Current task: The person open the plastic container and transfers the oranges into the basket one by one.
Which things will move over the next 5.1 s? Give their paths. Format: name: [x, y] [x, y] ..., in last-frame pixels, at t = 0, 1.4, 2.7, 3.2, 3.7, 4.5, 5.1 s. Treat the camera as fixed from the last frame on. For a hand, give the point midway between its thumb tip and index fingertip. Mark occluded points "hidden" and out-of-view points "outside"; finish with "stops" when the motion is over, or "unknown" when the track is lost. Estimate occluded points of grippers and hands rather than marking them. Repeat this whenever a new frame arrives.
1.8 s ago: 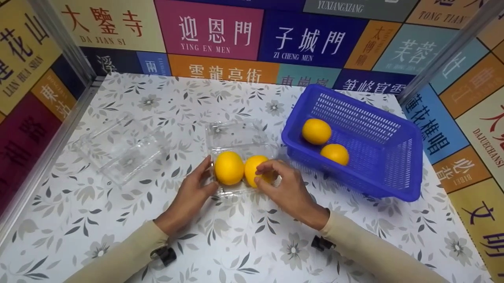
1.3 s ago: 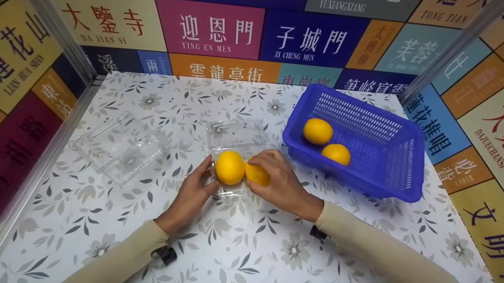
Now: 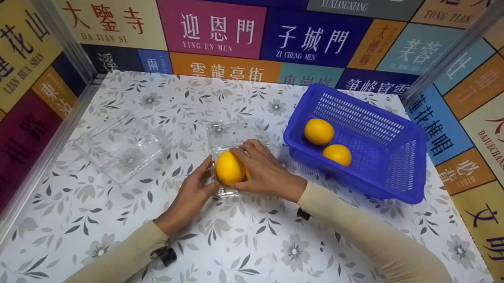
orange: [231, 167] [241, 152] [292, 120] [314, 111] [331, 111] [343, 117] [350, 127]
right hand: [234, 165] [246, 149] [296, 117] [318, 107] [334, 105] [346, 112] [351, 122]

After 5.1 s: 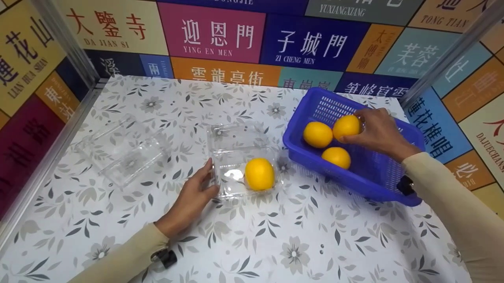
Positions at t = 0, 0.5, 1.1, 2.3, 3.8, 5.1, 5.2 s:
orange: [347, 129] [346, 133] [346, 136] [372, 149] stops
right hand: [350, 125] [349, 129] [349, 133] [340, 118] [299, 132] [270, 166] [269, 168]

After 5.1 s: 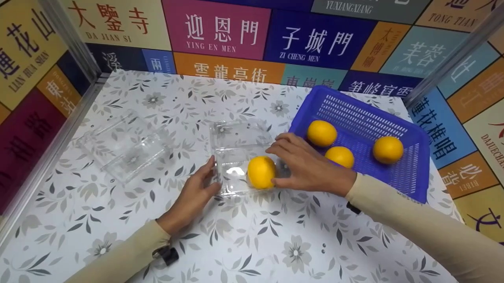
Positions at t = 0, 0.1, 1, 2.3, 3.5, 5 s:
orange: [261, 172] [261, 172] [261, 172] [261, 160] [294, 132] [352, 118]
right hand: [273, 164] [272, 166] [266, 171] [263, 163] [298, 131] [353, 114]

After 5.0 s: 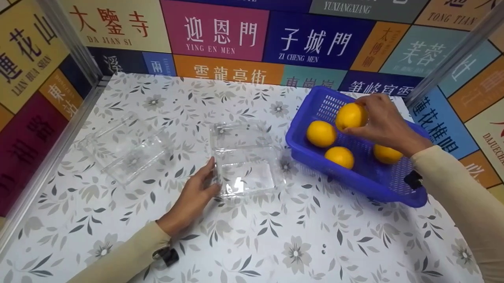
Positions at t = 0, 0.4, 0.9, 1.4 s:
orange: [351, 118] [354, 123] [352, 129] [351, 133]
right hand: [352, 114] [355, 118] [352, 124] [350, 129]

